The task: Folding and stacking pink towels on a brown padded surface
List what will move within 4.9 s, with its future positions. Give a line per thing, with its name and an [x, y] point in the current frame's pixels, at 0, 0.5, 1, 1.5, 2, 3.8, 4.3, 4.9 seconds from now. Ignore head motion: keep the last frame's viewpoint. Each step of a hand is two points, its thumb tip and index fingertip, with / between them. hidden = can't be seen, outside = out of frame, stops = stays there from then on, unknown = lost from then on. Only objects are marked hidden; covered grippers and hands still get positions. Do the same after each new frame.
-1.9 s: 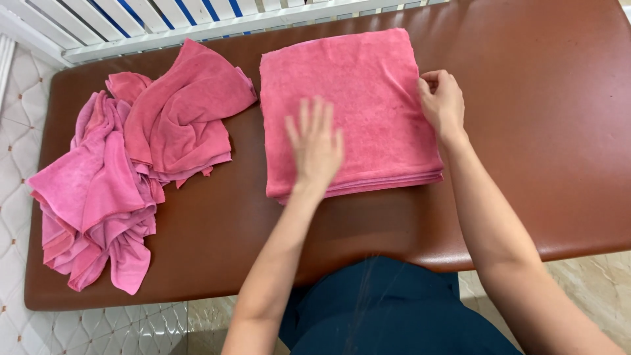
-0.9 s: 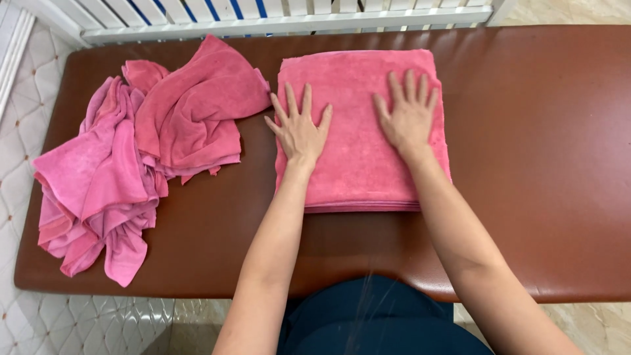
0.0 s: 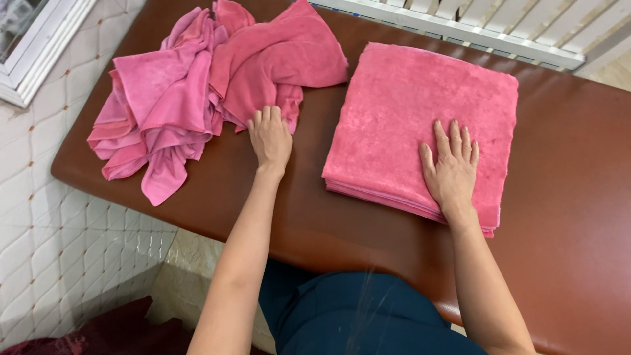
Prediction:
coral pink towel: [276, 67] [276, 93] [291, 118] [427, 148] [339, 157] [421, 144] [433, 156] [434, 149]
left hand: [285, 122]/[282, 117] [256, 129]/[261, 132] [382, 199]/[366, 156] [328, 141]/[334, 133] [430, 148]/[414, 155] [225, 129]/[238, 97] [348, 117]/[352, 88] [429, 152]/[402, 105]
right hand: [421, 147]/[435, 124] [420, 149]/[436, 128] [364, 182]/[370, 167] outside [420, 189]/[433, 145] unknown

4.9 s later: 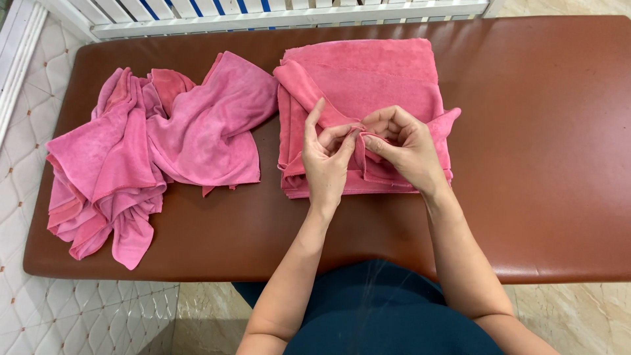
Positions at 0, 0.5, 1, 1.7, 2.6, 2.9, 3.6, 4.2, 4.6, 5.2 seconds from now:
coral pink towel: [360, 128] [359, 129] [362, 128] [384, 111] [454, 94] [428, 106] [373, 132] [376, 126] stops
left hand: [358, 133]/[321, 99] [353, 137]/[312, 100] [359, 138]/[306, 103] [386, 174]/[363, 164] [349, 143]/[338, 147] [314, 151]/[300, 151] [370, 121]/[368, 115] [321, 125]/[322, 121] [324, 130]/[324, 128] [323, 131]/[322, 128]
right hand: [360, 141]/[363, 118] [360, 133]/[361, 119] [360, 130]/[359, 118] [461, 33]/[460, 36] outside outside/[577, 2] [372, 123]/[377, 109] [374, 142]/[377, 142] stops

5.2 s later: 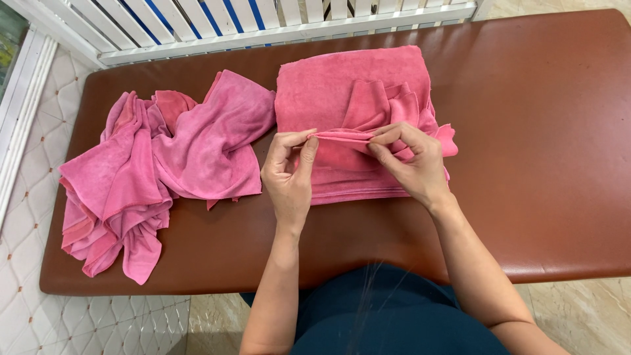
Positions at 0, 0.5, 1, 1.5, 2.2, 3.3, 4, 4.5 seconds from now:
coral pink towel: [367, 130] [371, 131] [366, 133] [366, 132] [365, 132] [351, 132] [344, 135] [346, 138]
left hand: [315, 137]/[314, 135] [373, 160]/[352, 122] [335, 139]/[336, 133] [316, 140]/[325, 138] [311, 137]/[318, 139] [313, 142]/[314, 146] [317, 161]/[310, 167] [319, 164]/[306, 171]
right hand: [369, 145]/[370, 143] [362, 140]/[364, 132] [376, 154]/[380, 150] [374, 151]/[376, 148] [368, 156]/[371, 150] [369, 150]/[362, 143] [359, 173]/[368, 164] [376, 179]/[383, 176]

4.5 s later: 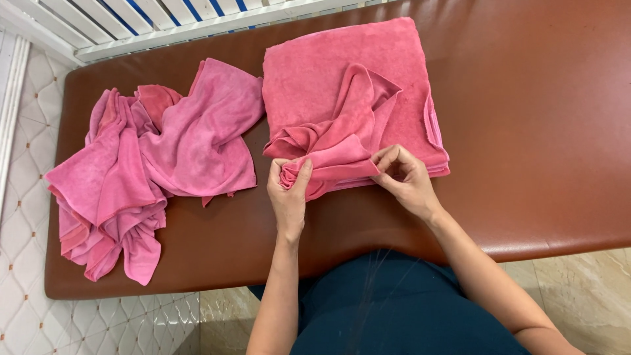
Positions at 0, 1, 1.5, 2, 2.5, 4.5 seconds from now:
coral pink towel: [337, 133] [334, 137] [333, 135] [332, 136] [331, 137] [326, 49]
left hand: [311, 163]/[299, 171] [326, 171]/[311, 179] [325, 178]/[307, 180] [324, 180]/[307, 182] [320, 179]/[304, 182] unknown
right hand: [371, 175]/[379, 170] [355, 156]/[359, 148] [362, 158]/[365, 141] [355, 156]/[359, 137] [356, 154]/[357, 140] outside

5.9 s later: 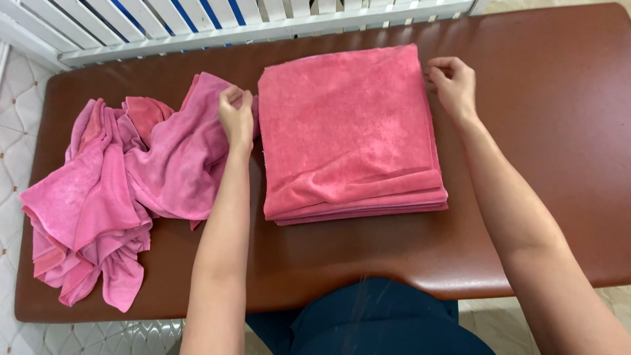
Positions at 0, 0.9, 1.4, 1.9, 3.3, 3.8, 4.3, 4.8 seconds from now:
coral pink towel: [347, 130] [352, 146] [350, 145] [352, 146] [295, 26] [352, 141] [357, 145] [350, 150]
left hand: [247, 94]/[238, 88] [266, 211]/[265, 215] [268, 224]/[265, 222] [283, 234]/[254, 205] [175, 40]/outside [271, 208]/[240, 192] [271, 226]/[250, 206] [312, 174]/[303, 152]
right hand: [434, 71]/[429, 65] [438, 194]/[447, 190] [449, 205]/[454, 196] [453, 204]/[454, 188] unknown

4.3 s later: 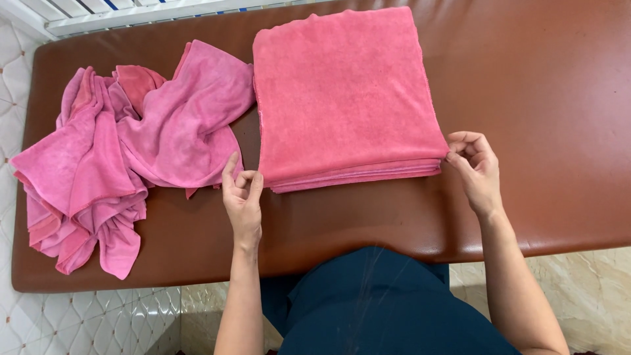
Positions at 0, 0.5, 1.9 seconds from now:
left hand: [259, 175]/[237, 155] [300, 114]/[290, 91] [312, 61]/[299, 42]
right hand: [446, 156]/[450, 137] [414, 89]/[413, 68] [320, 53]/[325, 29]

